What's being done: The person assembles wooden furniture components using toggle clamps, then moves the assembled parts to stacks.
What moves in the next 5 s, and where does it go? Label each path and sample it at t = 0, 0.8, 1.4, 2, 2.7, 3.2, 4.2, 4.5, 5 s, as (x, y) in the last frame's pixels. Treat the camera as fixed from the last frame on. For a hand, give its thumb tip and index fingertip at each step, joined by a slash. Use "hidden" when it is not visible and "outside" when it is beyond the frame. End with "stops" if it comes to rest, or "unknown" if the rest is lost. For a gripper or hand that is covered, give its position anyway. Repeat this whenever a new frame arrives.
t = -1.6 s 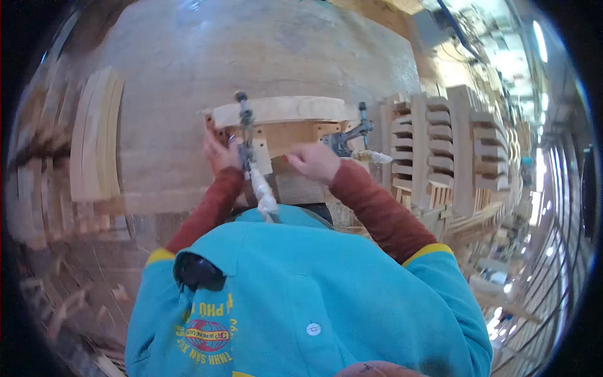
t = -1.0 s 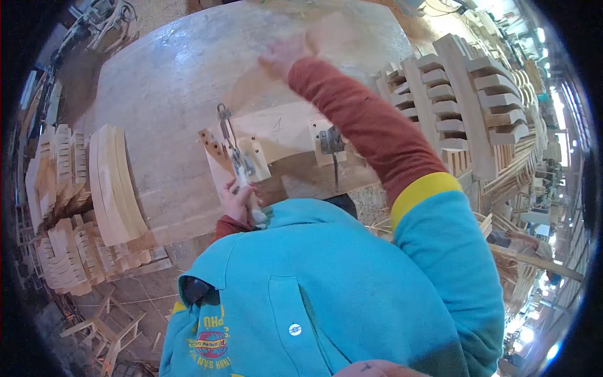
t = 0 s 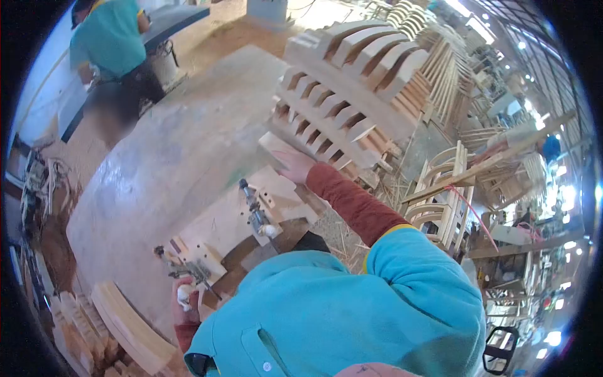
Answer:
wooden jig with two white-wrapped toggle clamps: (226, 226) (227, 229) (227, 229) (227, 229) (231, 239) (230, 236) (230, 241) (231, 238) (225, 236)
curved wooden slat: (290, 158) (279, 174) stops
curved wooden slat: (405, 73) (423, 90) (286, 133) (181, 177) (214, 210) (213, 212) (209, 215) (205, 220) (202, 220)
left hand: (196, 289)/(190, 283) (176, 311)/(162, 287) (202, 205)/(163, 138) (169, 195)/(163, 179) (195, 220)/(199, 211) (194, 221)/(198, 212) (192, 218)/(194, 212) (128, 240)/(135, 239) (215, 301)/(189, 287)
right hand: (279, 169)/(271, 152) (434, 95)/(437, 86) (223, 188)/(217, 170) (267, 226)/(264, 205) (258, 228)/(259, 198) (266, 236)/(264, 212) (265, 243)/(266, 219) (266, 244)/(264, 223) (263, 243)/(261, 232)

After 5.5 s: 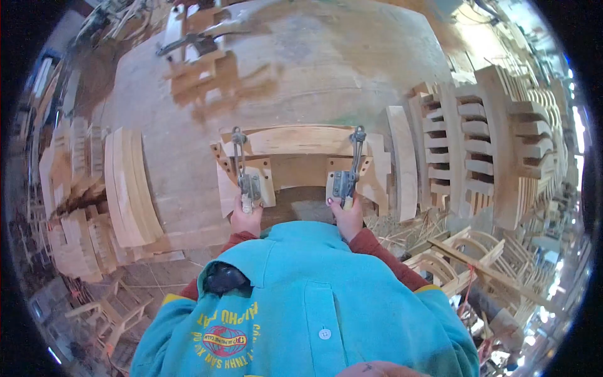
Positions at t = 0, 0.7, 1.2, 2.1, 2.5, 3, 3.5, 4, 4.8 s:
wooden jig with two white-wrapped toggle clamps: (300, 172) (312, 92) (329, 69) (261, 45) (261, 45) (261, 45) hidden hidden hidden
wooden jig with a black-and-red clamp handle: (198, 58) (198, 58) (169, 58) (230, 190) (288, 177) (268, 203) (287, 179) (264, 176) (257, 185)
curved wooden slat: (297, 140) (293, 70) (312, 50) (242, 50) (242, 50) (242, 50) hidden hidden hidden
curved wooden slat: (174, 42) (174, 42) (151, 63) (210, 170) (295, 133) (289, 134) (293, 124) (293, 124) (290, 130)
left hand: (261, 206)/(243, 189) (281, 139)/(279, 139) (212, 72)/(207, 65) (224, 233)/(191, 229) (256, 184)/(234, 164) (256, 176)/(238, 159) (237, 167)/(221, 163) (241, 169)/(227, 162) (232, 146)/(206, 132)
right hand: (332, 201)/(342, 191) (362, 66)/(368, 48) (386, 45)/(399, 29) (265, 163)/(267, 150) (354, 173)/(349, 173) (364, 217)/(357, 210) (255, 201)/(255, 210) (251, 196)/(254, 216) (310, 220)/(301, 219)

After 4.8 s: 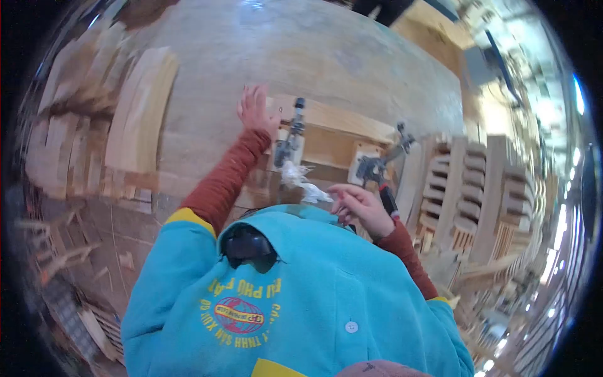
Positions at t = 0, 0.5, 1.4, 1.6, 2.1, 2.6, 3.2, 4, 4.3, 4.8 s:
wooden jig with a black-and-red clamp handle: (330, 149) (330, 149) (330, 149) (330, 149) (330, 149) (330, 149) (387, 141) (353, 144) (343, 144) (330, 146)
curved wooden slat: (410, 184) (410, 184) (414, 181) (419, 184) (373, 83) (318, 28) (344, 118) (345, 120) (348, 120) (344, 114)
curved wooden slat: (334, 119) (334, 89) (133, 95) stops
left hand: (282, 108)/(267, 84) (293, 97)/(296, 68) (136, 133)/(115, 127) (136, 136)/(114, 130) (395, 142)/(381, 101) (311, 20)/(323, 4) (335, 106)/(344, 102) (333, 113)/(344, 109) (337, 112)/(347, 108) (287, 136)/(278, 138)
right hand: (345, 192)/(332, 191) (430, 205)/(433, 195) (402, 211)/(420, 201) (410, 204)/(424, 197) (388, 173)/(422, 137) (392, 200)/(409, 182) (402, 195)/(404, 184) (372, 192)/(383, 186) (361, 188)/(362, 194) (360, 188)/(359, 188)

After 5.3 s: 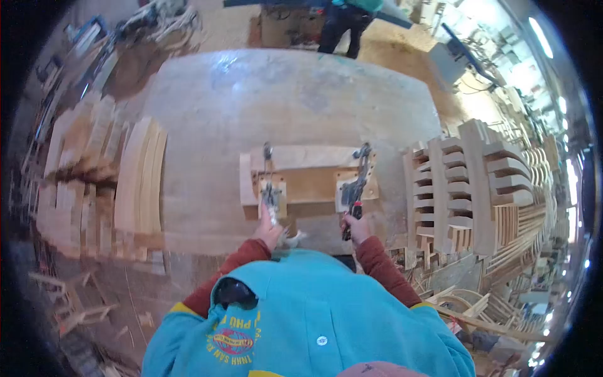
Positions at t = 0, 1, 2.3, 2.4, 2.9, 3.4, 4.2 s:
wooden jig with a black-and-red clamp handle: (309, 184) (319, 167) (382, 112) stops
curved wooden slat: (309, 156) (317, 142) (381, 91) stops
left hand: (280, 226)/(261, 199) (292, 195)/(284, 193) (247, 210)/(224, 196) (248, 210)/(224, 197) (251, 212)/(241, 210) (238, 322)/(261, 309) (242, 230)/(223, 214)
right hand: (344, 215)/(345, 215) (365, 175)/(374, 165) (372, 170)/(386, 151) (371, 197)/(384, 179) (359, 243)/(370, 226) (353, 247)/(370, 226) (351, 241)/(369, 226)

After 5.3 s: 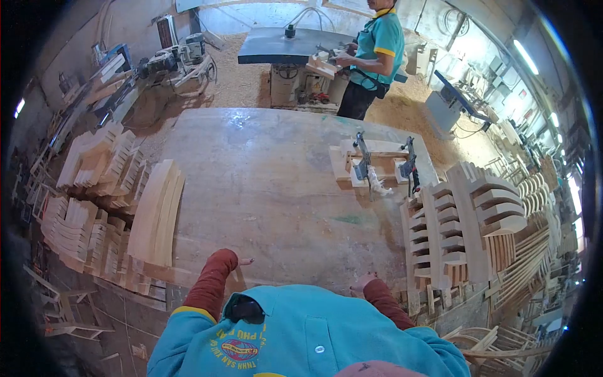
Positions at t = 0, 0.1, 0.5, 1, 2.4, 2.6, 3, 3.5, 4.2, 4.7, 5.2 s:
wooden jig with two white-wrapped toggle clamps: (325, 66) (325, 66) (325, 66) (325, 66) (274, 228) (288, 233) (317, 238) (309, 240) (307, 245) (310, 237) (310, 235)
curved wooden slat: hidden hidden (300, 89) (300, 89) (257, 208) (277, 210) (314, 216) (306, 216) (295, 218) (295, 218) (309, 202)
right hand: (351, 286)/(361, 279) (350, 289)/(359, 281) (350, 287)/(363, 279) (354, 288)/(370, 271) (299, 210)/(303, 206) (320, 227)/(326, 221) (352, 257)/(360, 246) (359, 253)/(354, 261) (271, 256)/(264, 263) (280, 243)/(274, 261) (319, 203)/(313, 192)

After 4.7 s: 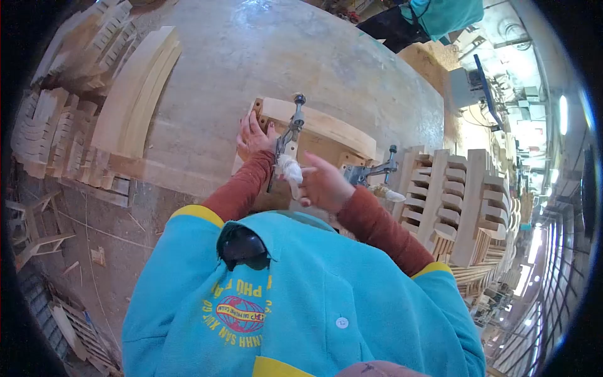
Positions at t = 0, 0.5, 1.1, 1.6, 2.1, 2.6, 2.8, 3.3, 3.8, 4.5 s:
wooden jig with two white-wrapped toggle clamps: (320, 151) (326, 148) (329, 148) (334, 149) (337, 152) (342, 153) (346, 156) (349, 164) stops
curved wooden slat: (322, 123) (336, 113) (400, 167) (385, 190) stops
curved wooden slat: (494, 230) (494, 230) (494, 230) (494, 230) (494, 230) (494, 230) (494, 230) (496, 233) (496, 254) (460, 133)
thin wood splinter: hidden hidden (308, 156) (308, 156) (298, 157) (368, 231) hidden hidden hidden hidden
left hand: (271, 125)/(252, 110) (271, 125)/(253, 110) (272, 128)/(253, 110) (270, 129)/(253, 110) (267, 130)/(251, 113) (262, 159)/(255, 148) (261, 154)/(254, 145) (258, 140)/(252, 134) (215, 53)/(205, 37) (458, 145)/(455, 112)
right hand: (303, 152)/(288, 173) (343, 117)/(339, 103) (395, 174)/(408, 162) (387, 184)/(387, 172) (303, 169)/(298, 175) (370, 256)/(362, 257) (400, 296)/(401, 296) (507, 228)/(506, 232) (495, 271)/(499, 264) (428, 210)/(446, 191)

